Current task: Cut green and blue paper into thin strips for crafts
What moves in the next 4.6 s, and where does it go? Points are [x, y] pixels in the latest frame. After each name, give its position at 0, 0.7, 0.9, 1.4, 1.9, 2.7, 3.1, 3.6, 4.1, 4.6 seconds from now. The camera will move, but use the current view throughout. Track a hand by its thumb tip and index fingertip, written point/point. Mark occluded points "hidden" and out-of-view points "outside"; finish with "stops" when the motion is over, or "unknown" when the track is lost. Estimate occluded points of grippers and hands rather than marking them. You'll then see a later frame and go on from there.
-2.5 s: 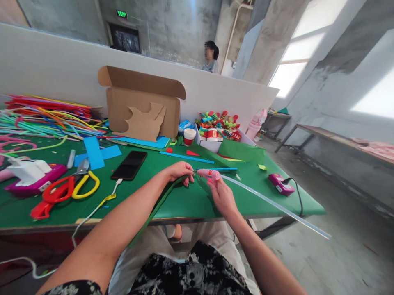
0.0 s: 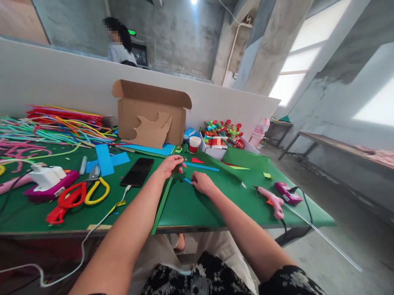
long green paper strip: [163, 202] [164, 202] [165, 204] [169, 207] stops
thin blue paper stick: [190, 182] [223, 183] [234, 183] [241, 184] [239, 183] stops
left hand: [187, 158]/[184, 160] [189, 159]/[185, 161] [192, 162]/[188, 164] [195, 165]/[191, 165] [197, 166]/[194, 166] stops
right hand: [191, 183]/[191, 181] [199, 176]/[194, 175] [199, 167]/[195, 168] [201, 165]/[200, 168] [197, 166]/[201, 169] stops

